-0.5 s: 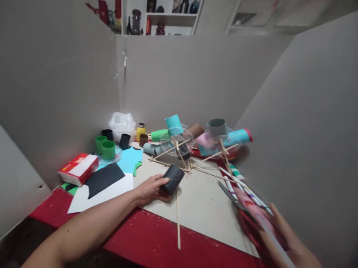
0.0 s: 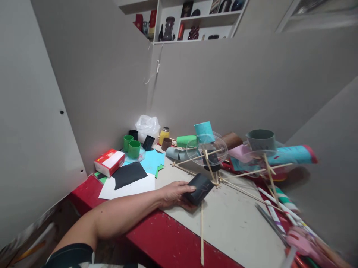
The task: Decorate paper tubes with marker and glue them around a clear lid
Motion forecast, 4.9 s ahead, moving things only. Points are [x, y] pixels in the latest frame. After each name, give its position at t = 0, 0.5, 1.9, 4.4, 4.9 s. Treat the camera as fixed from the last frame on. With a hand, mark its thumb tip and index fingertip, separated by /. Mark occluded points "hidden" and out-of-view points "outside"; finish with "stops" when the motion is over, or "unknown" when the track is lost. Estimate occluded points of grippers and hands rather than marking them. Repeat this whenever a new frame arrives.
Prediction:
black paper tube: [199, 189] [189, 172] [186, 177] stops
grey paper tube: [172, 153] [172, 153] [172, 153] [164, 130] [181, 128]
left hand: [196, 190]/[195, 190] [191, 176]/[186, 173] [181, 188]/[180, 168] [160, 127]/[158, 128] [184, 122]/[182, 120]

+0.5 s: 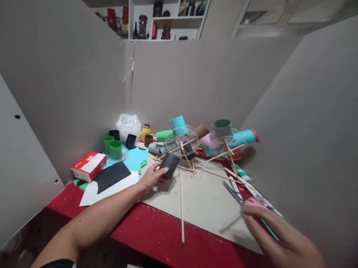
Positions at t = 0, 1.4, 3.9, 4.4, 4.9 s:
grey paper tube: [154, 149] [154, 149] [144, 128] [160, 125] hidden
left hand: [169, 168]/[166, 166] [163, 181]/[161, 162] [140, 126]/[138, 127] [161, 119]/[159, 118] [149, 125]/[148, 124]

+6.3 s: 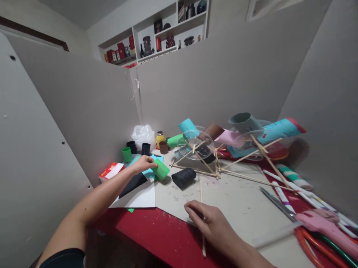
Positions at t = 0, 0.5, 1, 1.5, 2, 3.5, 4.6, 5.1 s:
wide green paper tube: [161, 170] [163, 171] [163, 171] [163, 171] [163, 171] [161, 166] [135, 157] [133, 161]
green paper tube: [127, 154] [127, 154] [127, 154] [131, 149] [136, 151] stops
clear round plastic lid: [135, 160] [137, 161] [137, 161] [139, 160] [139, 152] [202, 173] [222, 165] [229, 165]
left hand: [158, 163]/[157, 161] [143, 166]/[142, 162] [145, 170]/[143, 165] [142, 166]/[141, 161] [131, 157]/[130, 154] [158, 161]/[157, 163] [145, 158]/[145, 153] [193, 175]/[189, 163]
right hand: [187, 208]/[185, 214] [187, 209]/[185, 216] [187, 211]/[185, 219] [186, 211]/[185, 221] [186, 212]/[185, 221] [213, 183]/[208, 186] [233, 177]/[231, 179] [234, 175]/[232, 178]

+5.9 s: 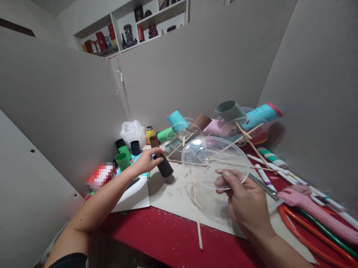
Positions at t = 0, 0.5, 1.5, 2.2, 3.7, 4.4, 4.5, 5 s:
black paper tube: [163, 165] [136, 154] stops
clear round plastic lid: [215, 162] [202, 168] [171, 173] [170, 171] [175, 178] stops
wooden stick: [197, 210] [197, 210] [197, 210] [205, 208] [196, 201] [205, 205] [204, 205] [192, 208]
left hand: [161, 159]/[164, 156] [145, 148]/[143, 144] [163, 169]/[164, 169] [165, 172]/[166, 169] [169, 180]/[172, 176] [169, 182]/[170, 179] [169, 184]/[170, 179] [169, 187]/[172, 181]
right hand: [221, 168]/[217, 171] [208, 173]/[206, 176] [196, 177]/[195, 183] [204, 198]/[195, 184] [192, 186]/[191, 182] [195, 181]/[194, 182] [195, 181]/[194, 182] [187, 184]/[187, 187]

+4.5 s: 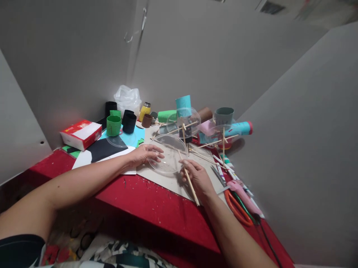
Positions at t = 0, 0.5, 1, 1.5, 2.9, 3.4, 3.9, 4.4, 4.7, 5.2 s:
clear round plastic lid: [167, 154] [169, 154] [168, 151] [169, 148] [161, 151] [162, 153] [168, 161] [170, 169] [170, 177] [171, 179]
wooden stick: [189, 179] [178, 179] [174, 174] [184, 172] [202, 179] [202, 158] [212, 160] stops
left hand: [162, 156]/[161, 153] [164, 158]/[163, 156] [164, 155]/[161, 153] [164, 152]/[161, 150] [159, 145]/[158, 149] [161, 149]/[160, 151] [166, 158]/[164, 156] [161, 157]/[159, 147] [161, 162]/[164, 154] [170, 191]/[174, 165]
right hand: [182, 160]/[179, 161] [177, 161]/[174, 163] [173, 160]/[170, 161] [183, 163]/[181, 161] [195, 168]/[198, 163] [211, 151]/[210, 151] [186, 164]/[186, 155] [184, 165]/[181, 158] [182, 169]/[180, 160] [167, 199]/[171, 165]

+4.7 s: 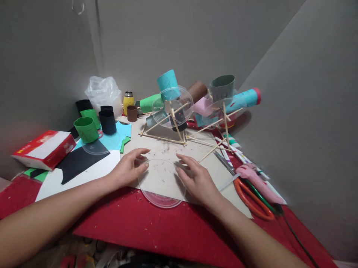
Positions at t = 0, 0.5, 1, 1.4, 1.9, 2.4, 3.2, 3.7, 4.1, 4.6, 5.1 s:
clear round plastic lid: [163, 182] [162, 186] [161, 177] [161, 170] [162, 178] [164, 177] [161, 177] [162, 174] [161, 176] [161, 173] [161, 171]
left hand: [149, 166]/[151, 154] [161, 205]/[165, 166] [156, 168]/[153, 149] [154, 164]/[152, 149] [156, 169]/[157, 163] [156, 171]/[159, 168] [157, 170]/[159, 168] [157, 168]/[158, 166] [157, 171]/[160, 171] [158, 171]/[162, 170] [158, 167]/[163, 165]
right hand: [176, 169]/[173, 156] [162, 211]/[161, 167] [163, 201]/[165, 162] [178, 172]/[186, 148] [173, 174]/[171, 161] [176, 172]/[172, 161] [178, 169]/[175, 157] [175, 172]/[171, 164] [175, 173]/[171, 169] [175, 172]/[171, 168] [187, 173]/[187, 165]

